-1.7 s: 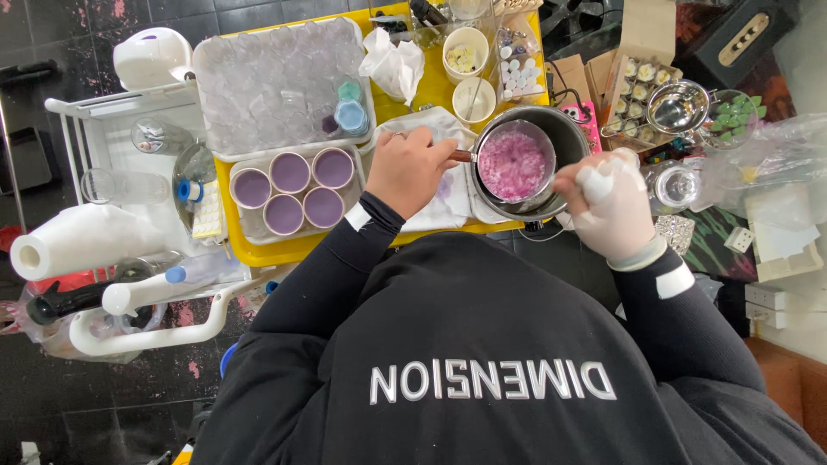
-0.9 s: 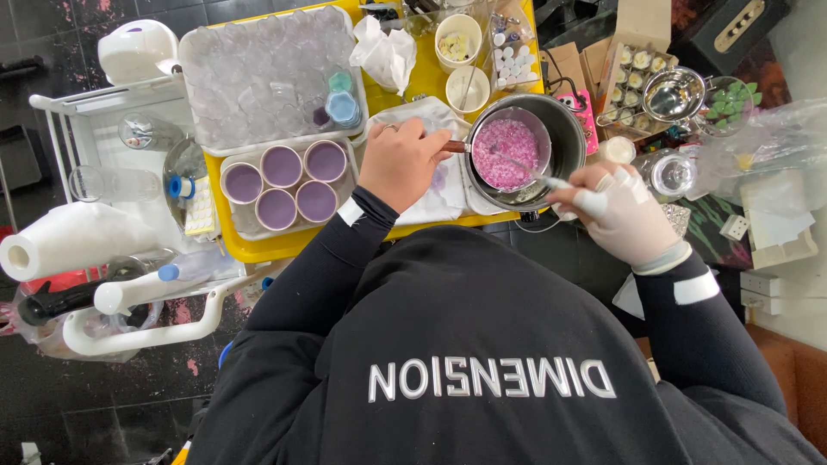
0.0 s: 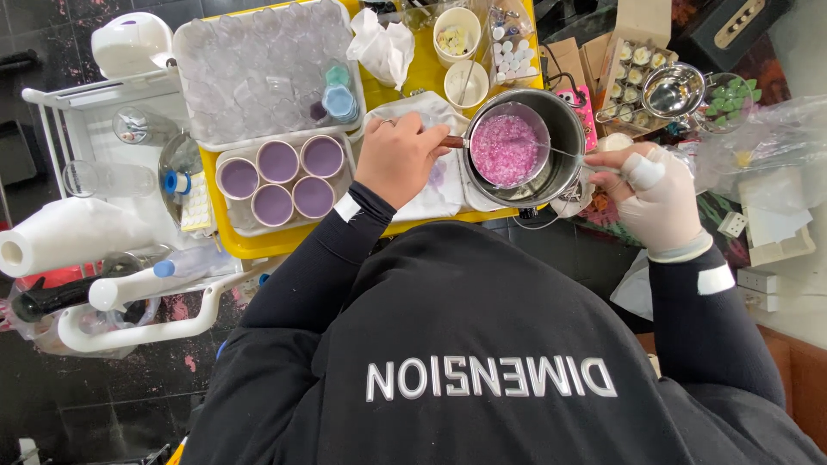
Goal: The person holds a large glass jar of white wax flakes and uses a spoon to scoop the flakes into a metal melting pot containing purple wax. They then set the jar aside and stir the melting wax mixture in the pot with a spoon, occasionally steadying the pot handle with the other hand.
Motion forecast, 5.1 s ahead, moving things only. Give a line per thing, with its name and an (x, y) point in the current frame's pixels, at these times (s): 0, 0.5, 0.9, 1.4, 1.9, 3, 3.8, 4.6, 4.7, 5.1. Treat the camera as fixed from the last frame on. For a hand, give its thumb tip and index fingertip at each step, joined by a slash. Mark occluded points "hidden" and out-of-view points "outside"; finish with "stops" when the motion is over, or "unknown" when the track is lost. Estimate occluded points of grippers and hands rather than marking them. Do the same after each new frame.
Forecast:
metal spoon: (563, 154) (545, 166) (537, 192) (537, 193) (523, 189) (544, 157) (553, 147) (555, 131) (558, 148) (554, 152)
left hand: (447, 151)/(445, 138) (445, 150)/(445, 134) (446, 150)/(444, 136) (445, 149)/(446, 133) (446, 151)/(445, 136) (424, 135)/(422, 139) (424, 130)/(424, 122) (440, 141)/(426, 119) stops
right hand: (588, 181)/(589, 166) (568, 168)/(570, 166) (554, 196)/(562, 190) (554, 210)/(552, 203) (534, 218)/(533, 208) (565, 170)/(571, 166) (568, 147)/(570, 148) (578, 125)/(577, 126) (570, 145)/(571, 142) (572, 147)/(569, 148)

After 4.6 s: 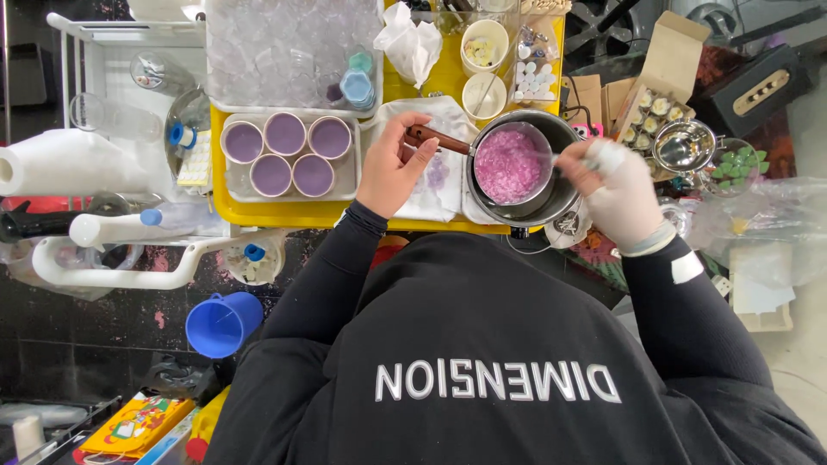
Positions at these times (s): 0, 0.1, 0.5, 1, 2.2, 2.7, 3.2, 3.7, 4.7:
metal spoon: (547, 159) (547, 176) (541, 178) (541, 180) (532, 174) (530, 175) (531, 176) (530, 179) (558, 180)
left hand: (434, 145)/(425, 121) (434, 144)/(425, 121) (432, 143)/(421, 117) (287, 91)/(289, 75) (270, 62)/(252, 41) (321, 65)/(294, 52) (324, 69)/(309, 59) (323, 66)/(318, 66) (437, 152)/(454, 137)
right hand: (568, 157)/(568, 159) (558, 175)/(560, 173) (559, 177)/(556, 177) (554, 185)/(558, 178) (552, 188)/(555, 187) (544, 189)/(547, 188) (544, 191)/(546, 192) (543, 180)/(551, 183) (573, 176)/(571, 185)

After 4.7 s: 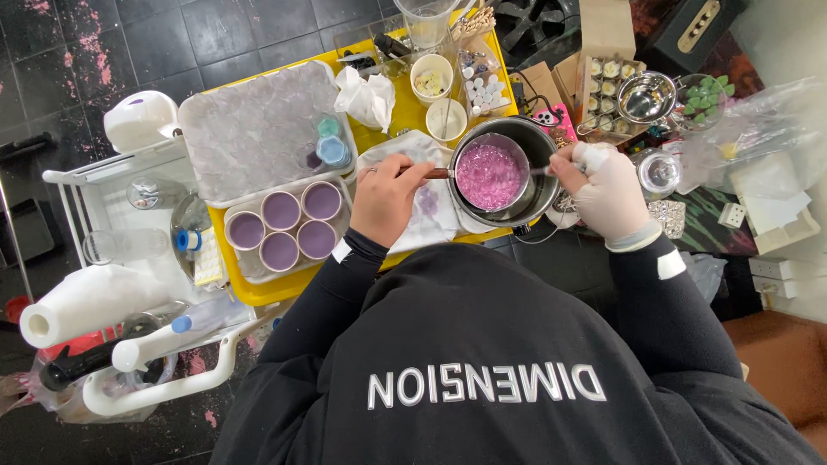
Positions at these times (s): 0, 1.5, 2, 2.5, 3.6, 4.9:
metal spoon: (536, 172) (524, 177) (524, 158) (543, 202) (552, 168) (515, 201)
right hand: (548, 164)/(550, 172) (537, 164)/(536, 167) (549, 153)/(550, 155) (584, 245)/(580, 235) (587, 144)/(590, 152) (526, 207)/(529, 201)

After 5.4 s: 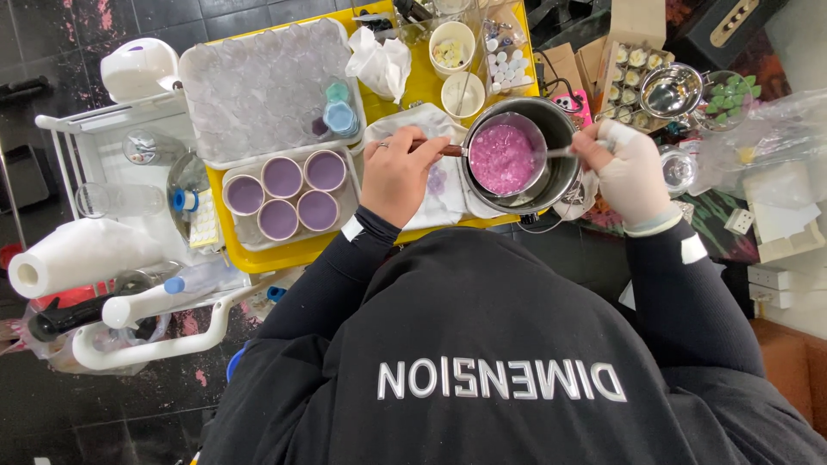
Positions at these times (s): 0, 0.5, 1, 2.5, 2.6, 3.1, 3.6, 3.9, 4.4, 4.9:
metal spoon: (548, 154) (549, 152) (535, 159) (510, 178) (509, 179) (506, 187) (513, 168) (538, 163) (546, 140) (550, 142)
right hand: (571, 145)/(570, 150) (563, 142)/(560, 148) (555, 142)/(554, 149) (513, 189)/(515, 167) (524, 198)/(499, 178) (527, 210)/(518, 202) (516, 195)/(524, 181) (552, 158)/(557, 155) (571, 120)/(567, 143) (570, 115)/(570, 146)

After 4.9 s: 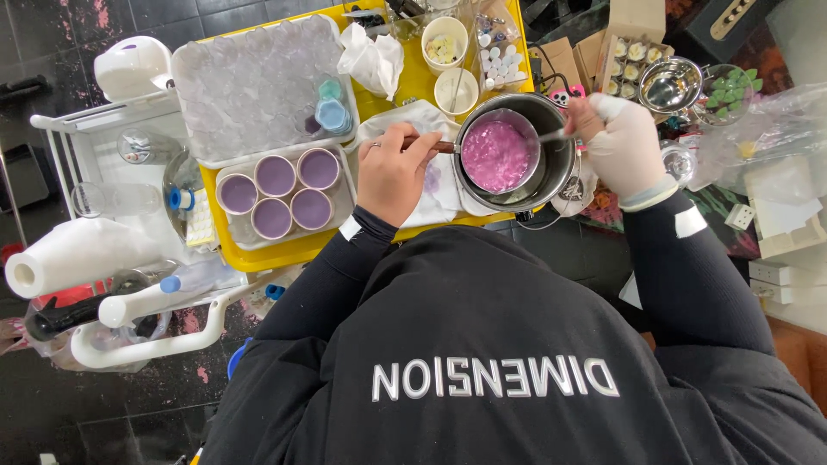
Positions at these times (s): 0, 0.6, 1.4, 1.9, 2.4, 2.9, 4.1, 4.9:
metal spoon: (545, 137) (541, 129) (545, 127) (543, 127) (550, 143) (540, 154) (549, 136) (536, 138)
right hand: (565, 109)/(565, 141) (572, 100)/(567, 127) (566, 96)/(566, 121) (566, 99)/(567, 124) (559, 114)/(566, 140) (546, 125)/(557, 135) (557, 109)/(557, 125) (545, 110)/(546, 125)

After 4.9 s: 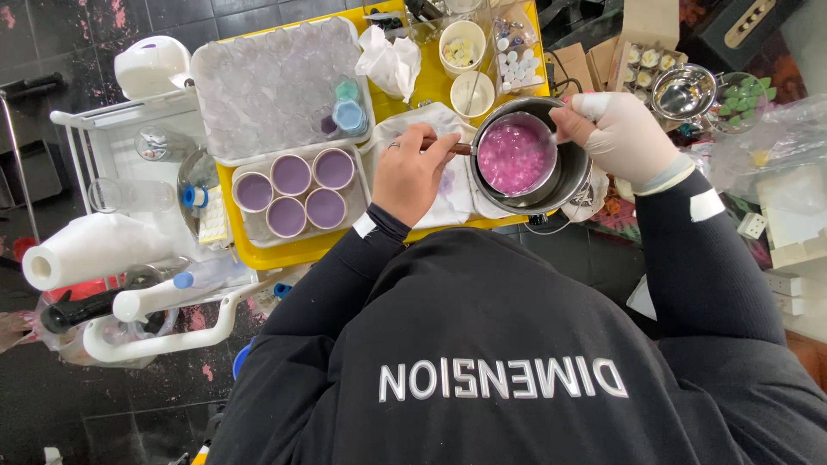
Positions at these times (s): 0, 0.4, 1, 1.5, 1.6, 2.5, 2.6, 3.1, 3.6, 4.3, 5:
metal spoon: (549, 139) (554, 146) (560, 145) (545, 145) (551, 138) (560, 139) (555, 141) (560, 137) (548, 157) (561, 133) (524, 163)
right hand: (559, 112)/(559, 127) (566, 109)/(572, 134) (566, 114)/(569, 136) (552, 120)/(557, 130) (558, 112)/(564, 133) (577, 112)/(583, 133) (572, 113)/(576, 123) (578, 103)/(578, 125) (557, 128)/(558, 144) (579, 109)/(574, 125) (529, 188)/(536, 164)

